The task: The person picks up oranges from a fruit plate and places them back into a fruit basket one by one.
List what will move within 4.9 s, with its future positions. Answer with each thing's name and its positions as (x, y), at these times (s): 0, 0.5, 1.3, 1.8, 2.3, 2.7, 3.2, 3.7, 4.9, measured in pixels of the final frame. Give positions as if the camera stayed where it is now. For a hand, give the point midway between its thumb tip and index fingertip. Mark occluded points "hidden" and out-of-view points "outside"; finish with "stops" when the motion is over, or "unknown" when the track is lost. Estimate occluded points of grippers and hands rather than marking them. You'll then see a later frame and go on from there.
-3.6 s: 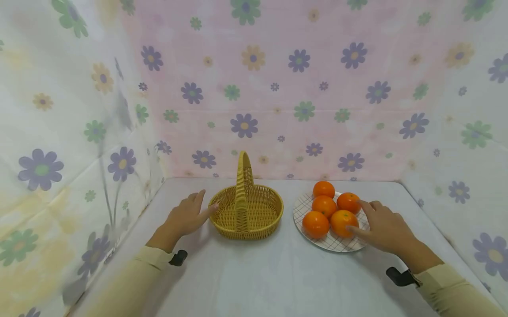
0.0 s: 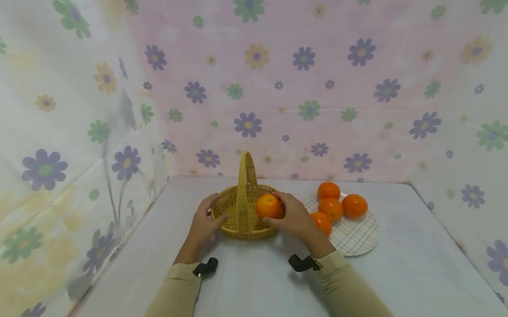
orange: (269, 208) (262, 212) (261, 215) (260, 215) (260, 216) (260, 216) (259, 216) stops
right hand: (263, 207) (257, 211) (256, 212) (254, 215) (254, 215) (255, 215) (255, 216) (255, 216) (261, 211)

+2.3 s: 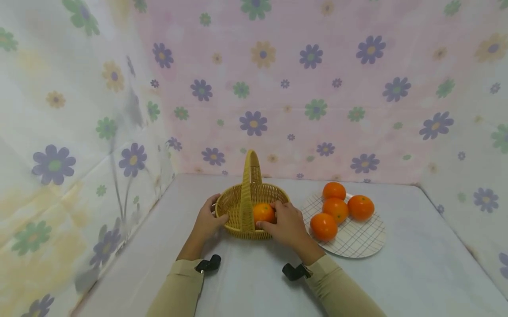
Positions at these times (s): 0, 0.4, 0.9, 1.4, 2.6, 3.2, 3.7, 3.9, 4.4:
right hand: (258, 214) (259, 214) (259, 215) (259, 215) (265, 210) (304, 200) (336, 193) (346, 193) (359, 195)

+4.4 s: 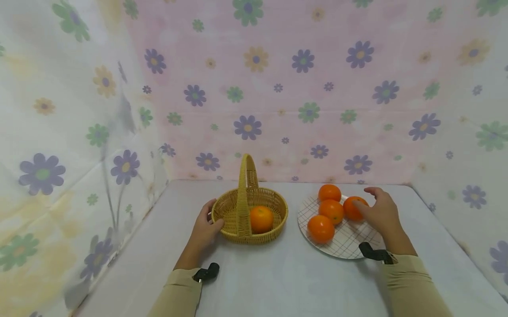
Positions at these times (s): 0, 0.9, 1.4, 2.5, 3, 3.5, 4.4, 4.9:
orange: (355, 209) (356, 209) (356, 209) (345, 187) (315, 184) (303, 190) (283, 202) (278, 204)
right hand: (354, 196) (352, 202) (351, 204) (339, 185) (312, 181) (297, 188) (277, 200) (271, 203)

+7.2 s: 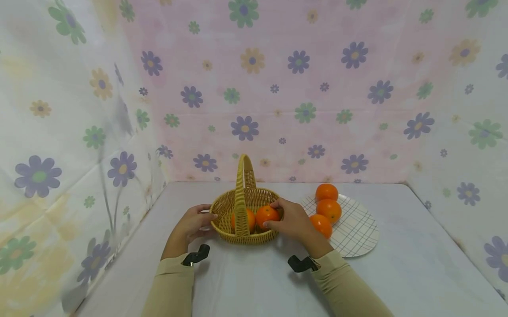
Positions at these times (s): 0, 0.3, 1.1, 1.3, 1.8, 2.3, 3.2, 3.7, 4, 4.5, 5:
orange: (329, 210) (329, 210) (329, 210) (329, 210) (329, 210) (333, 210) (341, 209) (342, 208) (345, 207) (346, 206) (344, 201)
right hand: (261, 216) (262, 216) (266, 212) (273, 208) (286, 202) (298, 199) (326, 202) (333, 204) (337, 204) (339, 202) (337, 198)

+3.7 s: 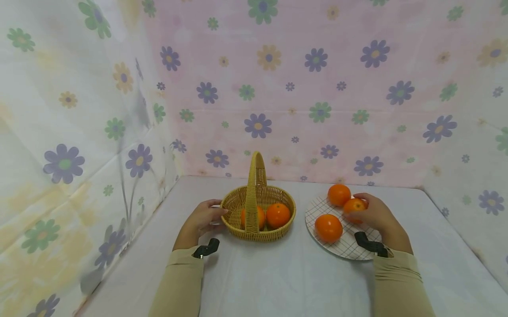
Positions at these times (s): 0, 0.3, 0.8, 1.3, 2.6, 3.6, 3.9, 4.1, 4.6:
orange: (355, 210) (358, 209) (359, 208) (357, 203) (336, 189) (309, 196) (300, 200) (295, 201) (287, 205)
right hand: (345, 206) (348, 206) (351, 204) (349, 200) (328, 186) (301, 193) (293, 197) (287, 199) (281, 203)

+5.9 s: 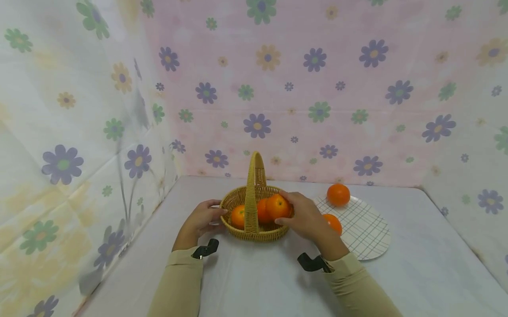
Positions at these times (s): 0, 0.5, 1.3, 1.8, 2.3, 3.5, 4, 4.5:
orange: (278, 208) (274, 213) (268, 220) stops
right hand: (272, 206) (269, 211) (263, 219) (262, 220) (262, 219) (271, 215) (293, 219) (310, 218)

